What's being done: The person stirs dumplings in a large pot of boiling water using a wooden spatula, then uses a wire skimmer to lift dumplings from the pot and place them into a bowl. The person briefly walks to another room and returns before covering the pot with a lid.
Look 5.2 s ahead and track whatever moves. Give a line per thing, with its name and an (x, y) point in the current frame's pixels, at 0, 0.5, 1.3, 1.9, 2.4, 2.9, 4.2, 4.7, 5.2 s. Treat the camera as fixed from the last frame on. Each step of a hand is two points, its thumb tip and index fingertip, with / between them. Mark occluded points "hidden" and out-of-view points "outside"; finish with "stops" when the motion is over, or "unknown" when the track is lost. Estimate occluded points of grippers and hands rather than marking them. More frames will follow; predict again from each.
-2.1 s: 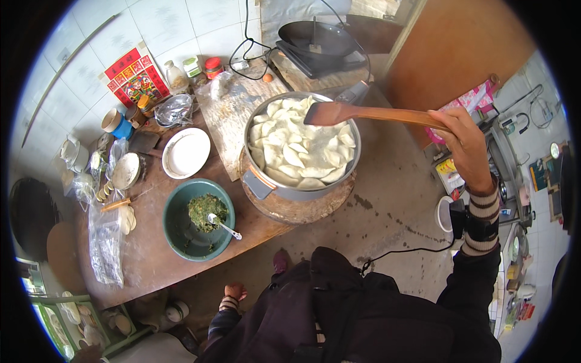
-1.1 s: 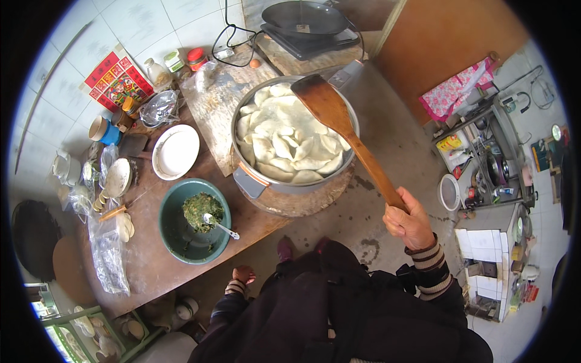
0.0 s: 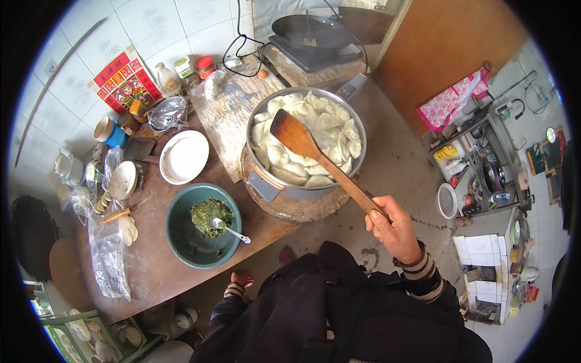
wooden spatula: (325, 163) (310, 184) (318, 183) (335, 154) (300, 122) (290, 116) (431, 177) (490, 276) (497, 303)
left hand: (248, 270)/(250, 271) (246, 270)/(248, 271) (244, 272)/(246, 274) (244, 270)/(246, 272) (245, 281)/(247, 284) (244, 280)/(247, 283) (247, 272)/(241, 269) (307, 253)/(304, 251) (370, 237)/(368, 238)
right hand: (373, 212)/(368, 207) (357, 223)/(355, 216) (357, 214)/(359, 209) (377, 193)/(375, 176) (339, 138)/(326, 128) (325, 107)/(315, 110) (437, 233)/(426, 231) (470, 308)/(464, 303) (478, 318)/(474, 317)

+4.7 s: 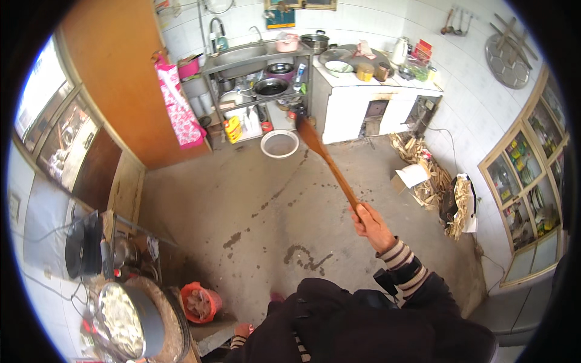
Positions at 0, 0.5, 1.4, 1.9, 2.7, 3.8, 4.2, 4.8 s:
wooden spatula: (329, 162) (397, 128) (403, 99) (396, 91) (394, 94) hidden hidden hidden
wire skimmer with red handle: (343, 64) (343, 64) (343, 64) (343, 64) (343, 64) (345, 76) (343, 74) (339, 28)
left hand: (253, 327)/(251, 328) (258, 267)/(259, 269) (285, 210)/(284, 212) (306, 190)/(304, 192) (323, 161)/(322, 162) (338, 83)/(333, 88) (338, 83)/(335, 86) (334, 82)/(330, 83)
right hand: (360, 207)/(350, 213) (401, 168)/(399, 171) (402, 110)/(406, 113) (390, 98)/(395, 101) (390, 98)/(391, 104) (354, 68)/(347, 66) (350, 67)/(349, 67) (353, 35)/(352, 37)

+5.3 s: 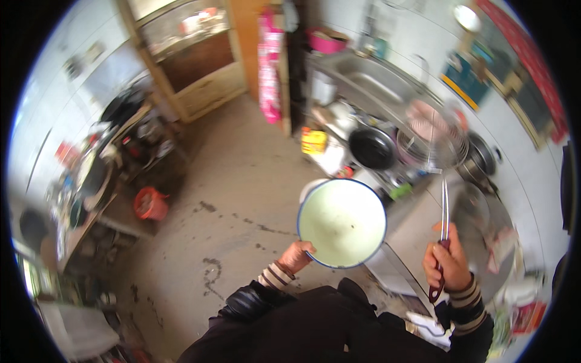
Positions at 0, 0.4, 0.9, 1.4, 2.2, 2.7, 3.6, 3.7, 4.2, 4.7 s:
wire skimmer with red handle: (444, 181) (243, 137) (164, 146) (158, 121) (142, 92) (114, 102) (85, 168) (86, 173) (90, 177) (93, 164)
pale green enamel bowl with blue rim: (342, 223) (188, 214) (142, 181) (141, 140) (126, 120) (98, 128) (67, 209) (68, 211) (69, 212) (69, 207)
left hand: (312, 249)/(326, 236) (190, 248)/(199, 229) (144, 209)/(155, 199) (136, 158)/(148, 155) (114, 129)/(124, 125) (94, 142)/(101, 140) (70, 232)/(72, 231) (70, 233)/(72, 233) (71, 236)/(74, 235) (71, 230)/(74, 229)
right hand: (434, 247)/(433, 230) (259, 200)/(256, 187) (171, 162)/(180, 165) (164, 133)/(168, 136) (142, 111)/(146, 110) (113, 112)/(118, 111) (89, 156)/(91, 159) (89, 162)/(91, 165) (94, 165)/(94, 165) (97, 153)/(97, 152)

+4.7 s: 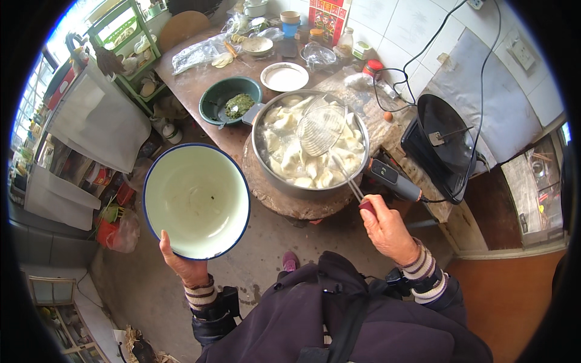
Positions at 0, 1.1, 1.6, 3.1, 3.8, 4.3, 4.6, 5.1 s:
wire skimmer with red handle: (336, 160) (346, 131) (344, 131) (358, 154) (329, 156) (335, 162) (349, 166) (354, 147)
pale green enamel bowl with blue rim: (197, 201) (197, 205) (198, 208) (211, 202) (200, 209) (200, 209) (202, 211) (202, 225)
left hand: (162, 232)/(174, 211) (163, 235)/(173, 216) (164, 237)/(175, 218) (174, 230)/(186, 211) (167, 239)/(177, 218) (168, 240)/(178, 220) (171, 243)/(180, 222) (173, 259)/(180, 236)
right hand: (362, 213)/(364, 204) (369, 157)/(359, 173) (364, 154)/(358, 168) (392, 203)/(391, 208) (375, 173)/(380, 171) (382, 169)/(384, 168) (393, 157)/(393, 150) (393, 130)/(393, 121)

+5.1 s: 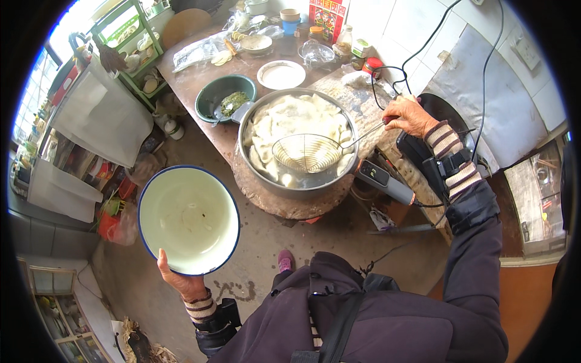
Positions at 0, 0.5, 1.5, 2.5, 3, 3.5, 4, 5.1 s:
wire skimmer with red handle: (345, 147) (349, 127) (372, 151) (366, 170) (396, 196) (441, 252) (448, 255) (445, 268)
pale green enamel bowl with blue rim: (189, 221) (190, 221) (208, 207) (231, 223) (254, 237) (337, 267) (368, 279) (354, 263)
left hand: (160, 251)/(168, 230) (160, 249)/(169, 229) (175, 225)/(189, 209) (198, 230)/(214, 219) (219, 242)/(236, 230) (296, 263)/(314, 253) (334, 273)/(350, 265) (327, 239)/(347, 239)
right hand: (386, 129)/(387, 120) (398, 117)/(399, 108) (378, 217)/(374, 226) (362, 235)/(357, 242) (364, 260)/(372, 266) (396, 295)/(397, 302) (405, 295)/(405, 302) (385, 297)/(381, 301)

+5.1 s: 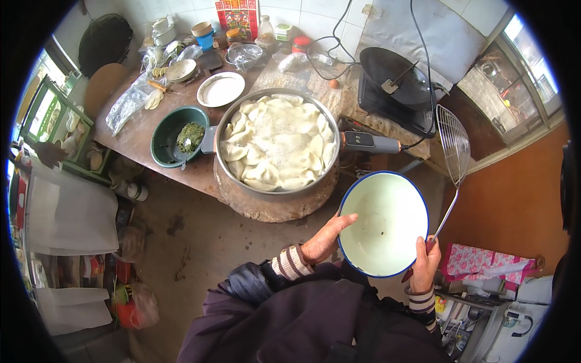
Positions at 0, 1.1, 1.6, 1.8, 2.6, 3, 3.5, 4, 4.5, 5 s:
wire skimmer with red handle: (457, 189) (370, 125) (306, 132) (281, 146) (272, 171) (283, 167) (301, 162) (331, 129) (291, 163) (294, 175)
pale green enamel bowl with blue rim: (383, 224) (190, 198) (166, 209) (164, 212) (166, 218) (172, 209) (178, 202) (181, 200) (176, 203) (172, 207)
left hand: (355, 217)/(366, 208) (158, 233)/(169, 212) (141, 245)/(149, 225) (140, 249)/(147, 228) (141, 255)/(148, 233) (145, 244)/(153, 223) (148, 236)/(158, 216) (150, 233)/(161, 212) (147, 238)/(157, 219) (145, 241)/(154, 222)
right hand: (421, 238)/(420, 243) (375, 205)/(377, 187) (338, 202)/(335, 192) (320, 207)/(318, 197) (317, 215)/(314, 200) (327, 216)/(327, 201) (341, 215)/(341, 203) (369, 207)/(365, 200) (348, 201)/(347, 191) (351, 196)/(351, 185)

